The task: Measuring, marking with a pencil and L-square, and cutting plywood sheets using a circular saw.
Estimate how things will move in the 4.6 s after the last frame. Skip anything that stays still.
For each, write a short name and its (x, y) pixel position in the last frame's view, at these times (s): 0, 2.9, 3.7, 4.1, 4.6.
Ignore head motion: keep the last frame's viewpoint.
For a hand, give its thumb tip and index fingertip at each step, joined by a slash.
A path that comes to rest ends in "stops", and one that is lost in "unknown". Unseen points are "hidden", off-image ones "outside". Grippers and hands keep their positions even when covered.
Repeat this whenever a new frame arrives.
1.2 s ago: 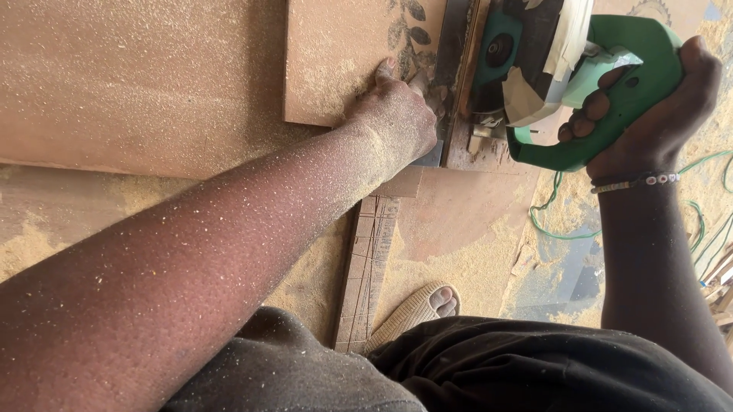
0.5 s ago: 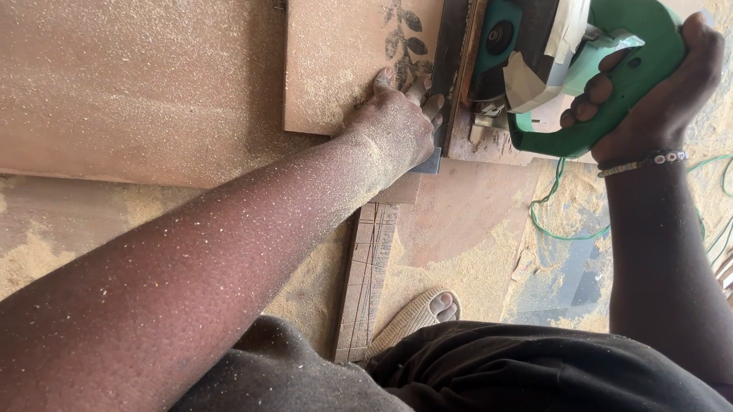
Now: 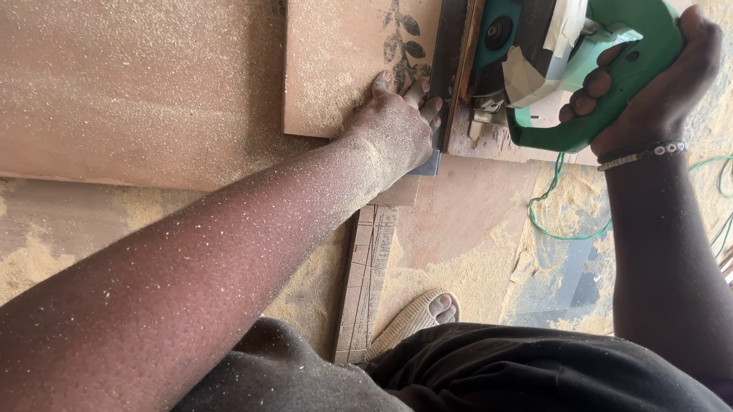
green circular saw: (559, 63) (492, 300) stops
plywood board stamped BWP GRADE: (384, 46) (384, 46) outside outside outside
black metal L-square: (448, 63) outside outside stops
left hand: (388, 158)/(432, 126) (83, 40)/outside outside outside outside
right hand: (697, 24)/(620, 68) (475, 340)/(467, 348) unknown

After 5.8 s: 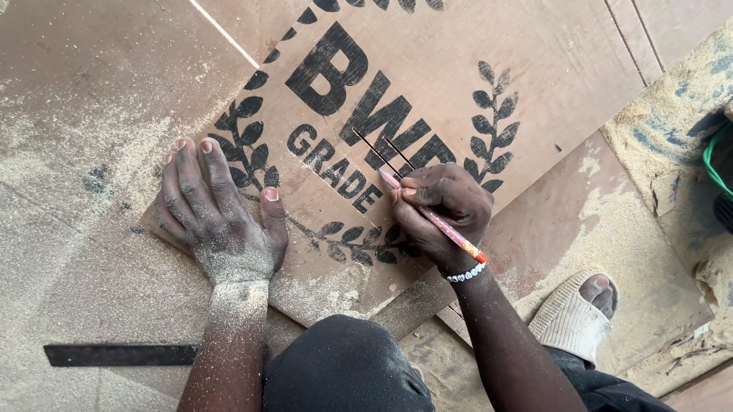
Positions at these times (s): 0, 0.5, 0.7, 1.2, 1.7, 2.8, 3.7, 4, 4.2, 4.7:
plywood board stamped BWP GRADE: (444, 51) (444, 51) (444, 51) (444, 51) (444, 51) (444, 51) (444, 51) (444, 51) (444, 51) (477, 68)
pink pencil with red end: (433, 217) (450, 202) (446, 205) (451, 202) (458, 200) (443, 204) (443, 206) (471, 195) (599, 216) (606, 185)
left hand: (272, 185)/(210, 143) (267, 186)/(207, 144) (268, 186)/(208, 142) (269, 186)/(207, 144) (270, 185)/(210, 143) (270, 184)/(208, 145) (272, 180)/(210, 139) (270, 174)/(205, 134) (267, 169)/(200, 126) (233, 96)/(148, 48)
right hand: (399, 189)/(411, 193) (417, 175)/(433, 182) (414, 178)/(428, 182) (419, 176)/(431, 180) (423, 173)/(435, 180) (410, 178)/(424, 185) (409, 179)/(423, 187) (431, 169)/(444, 178) (584, 147)/(605, 137) (581, 159)/(591, 145)

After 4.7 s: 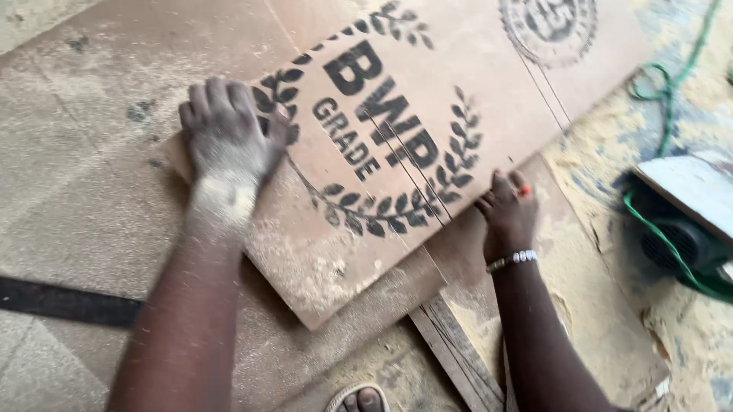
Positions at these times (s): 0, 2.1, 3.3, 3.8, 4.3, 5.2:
plywood board stamped BWP GRADE: (429, 80) hidden (238, 309) stops
pink pencil with red end: (519, 189) hidden hidden hidden outside (462, 69)
blue and white tape measure: hidden hidden outside outside outside (162, 393)
left hand: (282, 108)/(233, 79) (359, 312)/(351, 283) (160, 371)/(64, 382) (9, 352)/outside (52, 348)/outside (224, 256)/(187, 247)

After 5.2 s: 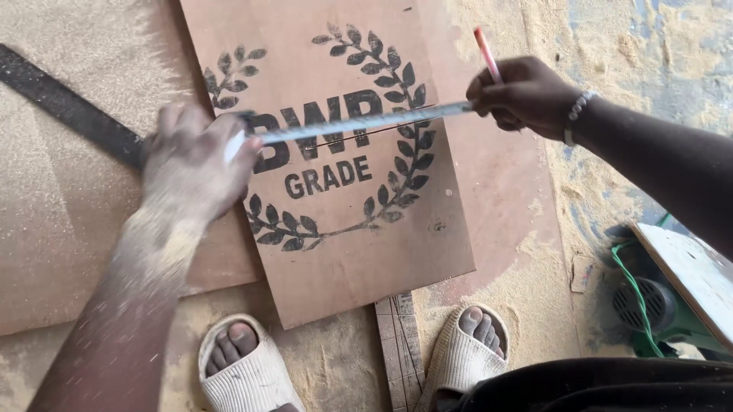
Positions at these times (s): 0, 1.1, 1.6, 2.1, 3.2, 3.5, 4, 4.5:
pink pencil with red end: (493, 66) (447, 89) (444, 82) hidden (399, 148) (399, 145) (403, 143) (411, 132)
blue and white tape measure: (235, 143) (250, 168) (244, 166) (245, 166) (254, 136) (256, 132) (254, 132) (253, 143)
left hand: (267, 143)/(236, 132) (265, 168)/(258, 164) (265, 160)/(257, 155) (268, 160)/(262, 153) (268, 123)/(261, 119) (268, 123)/(262, 118) (268, 122)/(263, 115) (276, 122)/(267, 122)
right hand: (475, 104)/(474, 106) (431, 121)/(447, 108) (431, 117)/(444, 102) unknown

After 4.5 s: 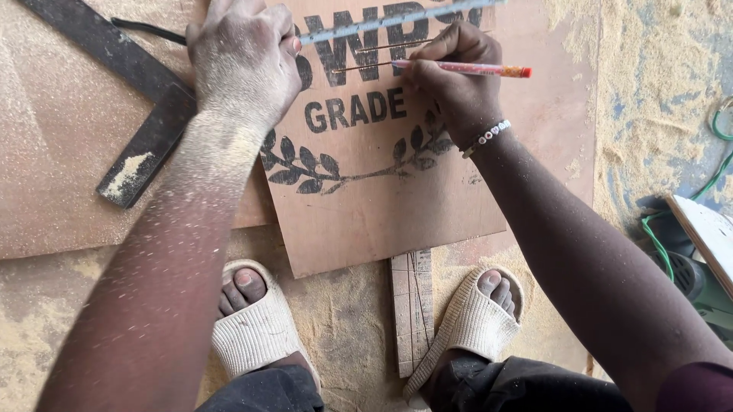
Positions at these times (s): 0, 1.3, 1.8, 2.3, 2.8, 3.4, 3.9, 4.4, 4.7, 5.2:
pink pencil with red end: (464, 68) hidden (453, 47) (447, 51) (447, 43) (454, 40) outside outside (423, 12) (439, 21)
blue and white tape measure: (269, 46) (271, 55) (265, 55) (257, 37) (261, 48) (287, 54) (302, 40) (348, 58) (385, 64) (383, 98)
left hand: (293, 35)/(281, 34) (284, 51)/(280, 46) (286, 50)/(282, 48) (264, 13)/(251, 14) outside outside/(299, 22) (361, 22)/outside (370, 88)/(366, 42) (384, 116)/(361, 16) (379, 128)/(376, 66)
right hand: (415, 60)/(427, 62) outside/(462, 1) (396, 36)/(400, 42) (392, 45)/(402, 56) (393, 40)/(395, 45) (394, 36)/(398, 44) (458, 3)/(430, 7) (461, 3)/(453, 30) (390, 62)/(399, 65) (416, 80)/(411, 89)

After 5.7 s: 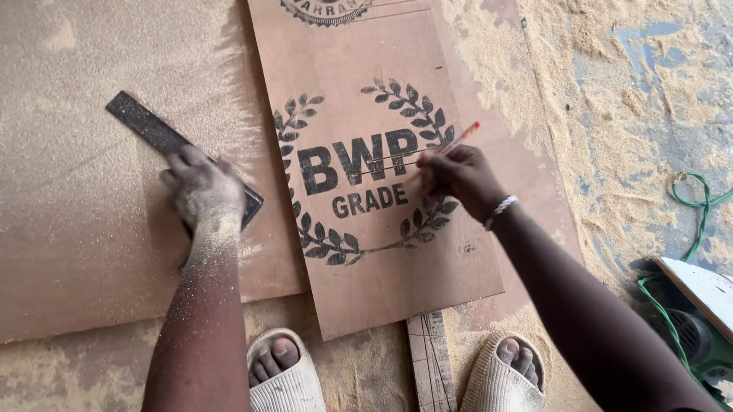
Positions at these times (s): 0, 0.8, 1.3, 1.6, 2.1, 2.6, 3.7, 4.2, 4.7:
blue and white tape measure: (212, 195) (156, 217) (156, 217) (156, 217) (177, 220) (119, 269) stops
small plywood offcut strip: hidden hidden hidden hidden outside outside (358, 101) (467, 164) (473, 159)
left hand: (225, 157)/(196, 153) (287, 138)/(271, 123) (324, 141)/(307, 118) (322, 147)/(310, 119) (195, 206)/(153, 204) (47, 222)/outside (377, 90)/(348, 81) (455, 169)/(439, 161) (440, 143)/(430, 134)

